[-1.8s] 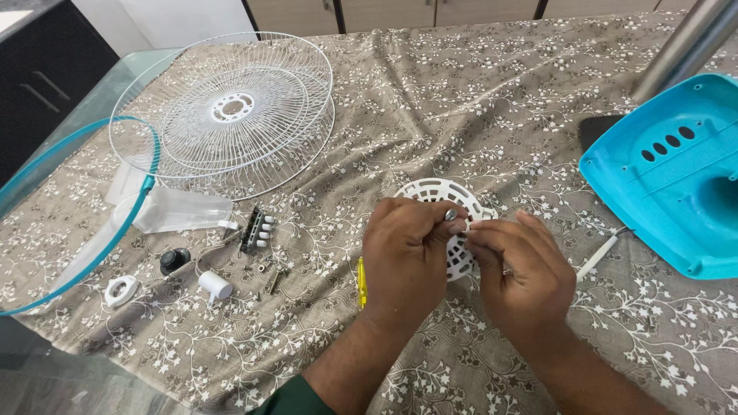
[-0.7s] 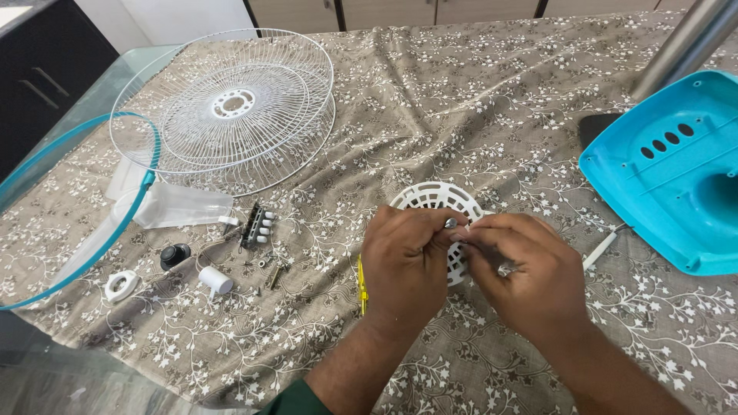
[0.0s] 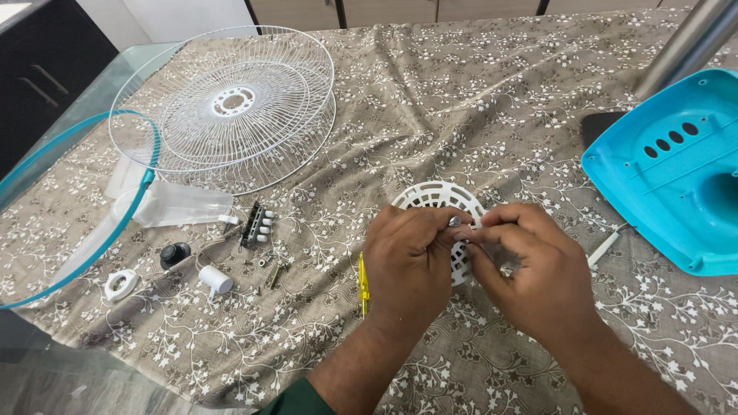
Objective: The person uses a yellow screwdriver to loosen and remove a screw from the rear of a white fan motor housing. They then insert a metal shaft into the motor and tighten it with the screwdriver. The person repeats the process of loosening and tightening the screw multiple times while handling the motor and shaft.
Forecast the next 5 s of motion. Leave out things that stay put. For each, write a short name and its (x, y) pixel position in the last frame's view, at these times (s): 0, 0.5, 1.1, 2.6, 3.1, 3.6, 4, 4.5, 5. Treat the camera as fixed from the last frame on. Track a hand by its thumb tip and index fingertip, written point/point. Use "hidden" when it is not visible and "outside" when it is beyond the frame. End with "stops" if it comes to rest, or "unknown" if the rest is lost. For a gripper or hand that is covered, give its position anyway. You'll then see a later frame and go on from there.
yellow screwdriver: (363, 282) (363, 282) (363, 282) (565, 283) (572, 215) (521, 192) (549, 195) (528, 217) (523, 235)
left hand: (457, 222)/(462, 220) (460, 222)/(463, 224) (454, 218)/(459, 216) (460, 207)/(452, 204) stops
right hand: (471, 252)/(475, 230) (471, 252)/(464, 232) (470, 250)/(472, 230) (568, 231)/(552, 223) (545, 217)/(526, 210) (492, 205)/(556, 161) (517, 204)/(529, 177) (494, 225)/(515, 199) (477, 240)/(568, 212)

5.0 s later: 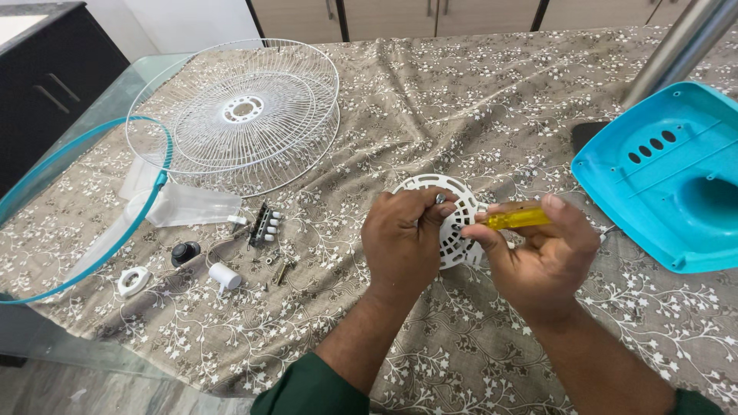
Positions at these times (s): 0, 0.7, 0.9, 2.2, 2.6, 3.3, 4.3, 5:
yellow screwdriver: (511, 219) (516, 221) (513, 220) (492, 205) (493, 210) (510, 211) (504, 204) (489, 197)
right hand: (472, 232)/(551, 201) (474, 232)/(555, 208) (468, 235)/(548, 202) (484, 203)/(509, 163) (494, 214)/(517, 185) (490, 210)/(516, 176) (503, 209)/(524, 161) (481, 209)/(502, 170)

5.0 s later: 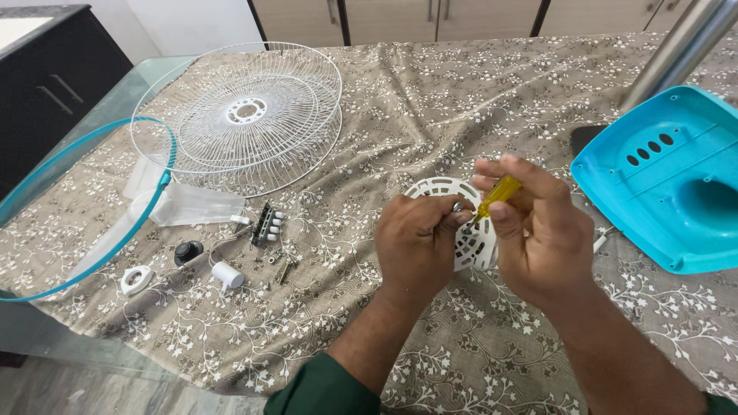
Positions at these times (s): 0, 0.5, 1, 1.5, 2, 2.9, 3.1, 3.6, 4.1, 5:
white fan motor housing: (453, 222) (456, 221) (455, 223) (451, 221) (447, 220) (454, 221) (453, 223) (462, 223) (445, 192) (445, 194)
yellow screwdriver: (497, 196) (498, 199) (499, 205) (490, 206) (495, 210) (550, 204) (581, 218) hidden hidden (502, 312)
left hand: (471, 207)/(467, 207) (474, 207)/(470, 204) (473, 208)/(471, 207) (468, 206)/(463, 206) (461, 203)/(458, 203) (463, 206)/(459, 206) (465, 209)/(458, 209) (475, 215)/(473, 215) (449, 220)/(456, 209) (460, 244)/(461, 237)
right hand: (488, 208)/(509, 170) (495, 209)/(513, 177) (492, 214)/(516, 182) (478, 211)/(498, 178) (486, 221)/(515, 184) (543, 204)/(589, 182) (547, 213)/(582, 182) (451, 280)/(496, 186) (445, 234)/(485, 179) (473, 231)/(468, 258)

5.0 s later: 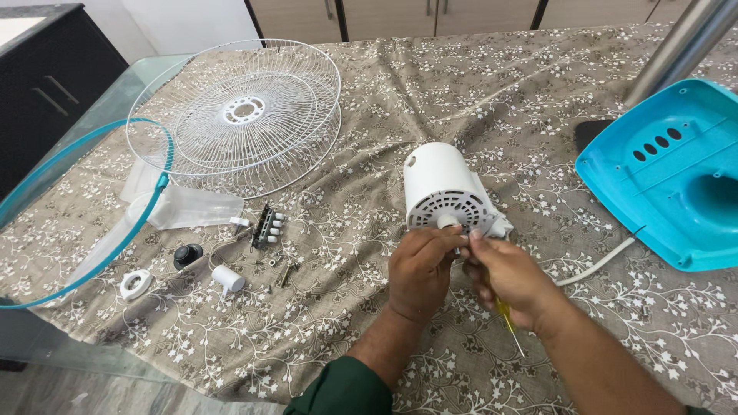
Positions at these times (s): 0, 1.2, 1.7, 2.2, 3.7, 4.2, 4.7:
white fan motor housing: (445, 194) (447, 194) (447, 199) (443, 200) (459, 178) stops
yellow screwdriver: (504, 312) (479, 305) (465, 306) (461, 307) (504, 274) (504, 277) (499, 280)
left hand: (462, 245)/(462, 237) (430, 246)/(428, 200) (302, 254)/(301, 243) (295, 271)/(289, 262) (440, 185)/(436, 177) (441, 189)/(441, 184) (447, 194)/(440, 190)
right hand: (474, 231)/(469, 258) (451, 235)/(451, 255) (454, 234)/(454, 255) (451, 236)/(448, 256) (472, 201)/(476, 222) (467, 203)/(474, 224) (465, 204)/(471, 226)

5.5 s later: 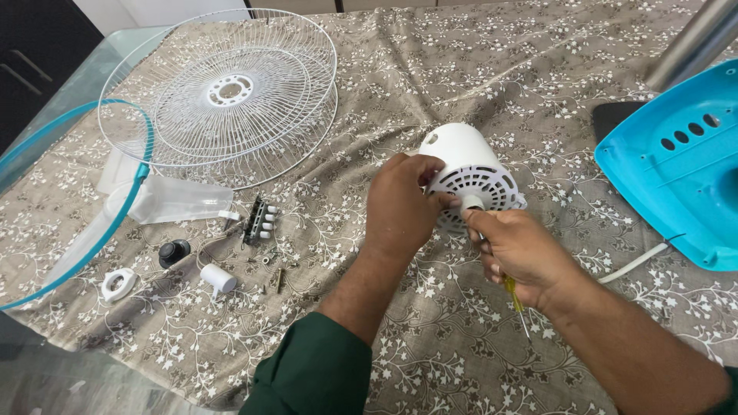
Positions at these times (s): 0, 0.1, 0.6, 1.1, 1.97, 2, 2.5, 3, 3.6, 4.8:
yellow screwdriver: (513, 294) (514, 294) (516, 296) (515, 290) (522, 297) (523, 297) (536, 314) (552, 304) hidden hidden
left hand: (456, 199)/(440, 168) (454, 201)/(437, 169) (453, 198)/(439, 170) (458, 199)/(438, 179) (466, 202)/(482, 232) (467, 200)/(480, 232) (479, 208)/(490, 230) (478, 211)/(493, 229) (472, 206)/(485, 224) (493, 189)/(494, 172)
right hand: (470, 213)/(477, 238) (471, 212)/(479, 235) (473, 210)/(483, 233) (475, 210)/(484, 231) (488, 201)/(491, 232) (489, 201)/(492, 232) (488, 217)/(491, 254) (496, 214)/(496, 244) (500, 232)/(480, 186) (456, 220)/(499, 151)

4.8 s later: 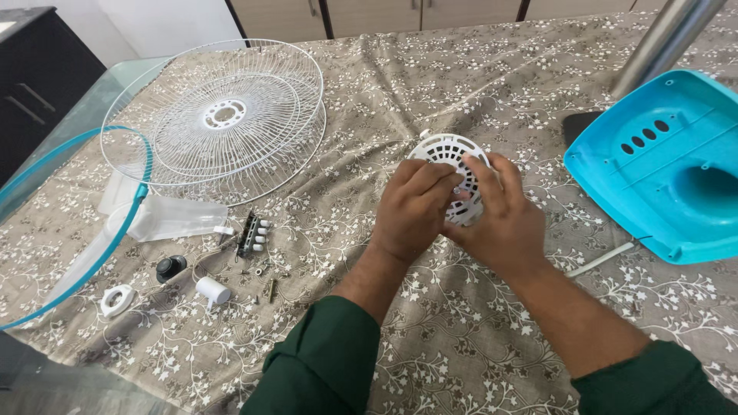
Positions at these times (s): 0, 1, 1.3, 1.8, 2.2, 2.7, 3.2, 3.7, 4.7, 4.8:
white fan motor housing: (451, 179) (446, 201) (441, 199) (442, 196) (437, 200) (438, 202) (440, 204) (440, 206) (440, 216) (440, 216)
left hand: (463, 191)/(462, 175) (468, 194)/(460, 185) (466, 196)/(463, 185) (468, 197)/(465, 187) (463, 198)/(461, 188) (464, 197)/(456, 188) (464, 198)/(451, 190) (459, 200)/(449, 194) (425, 213)/(420, 199) (421, 218)/(416, 207)
right hand: (434, 222)/(467, 156) (451, 243)/(464, 184) (466, 226)/(470, 201) (463, 221)/(468, 210) (462, 231)/(476, 220) (478, 220)/(482, 210) (437, 307)/(432, 299) (453, 293)/(449, 287) (432, 240)/(444, 193) (434, 245)/(447, 200)

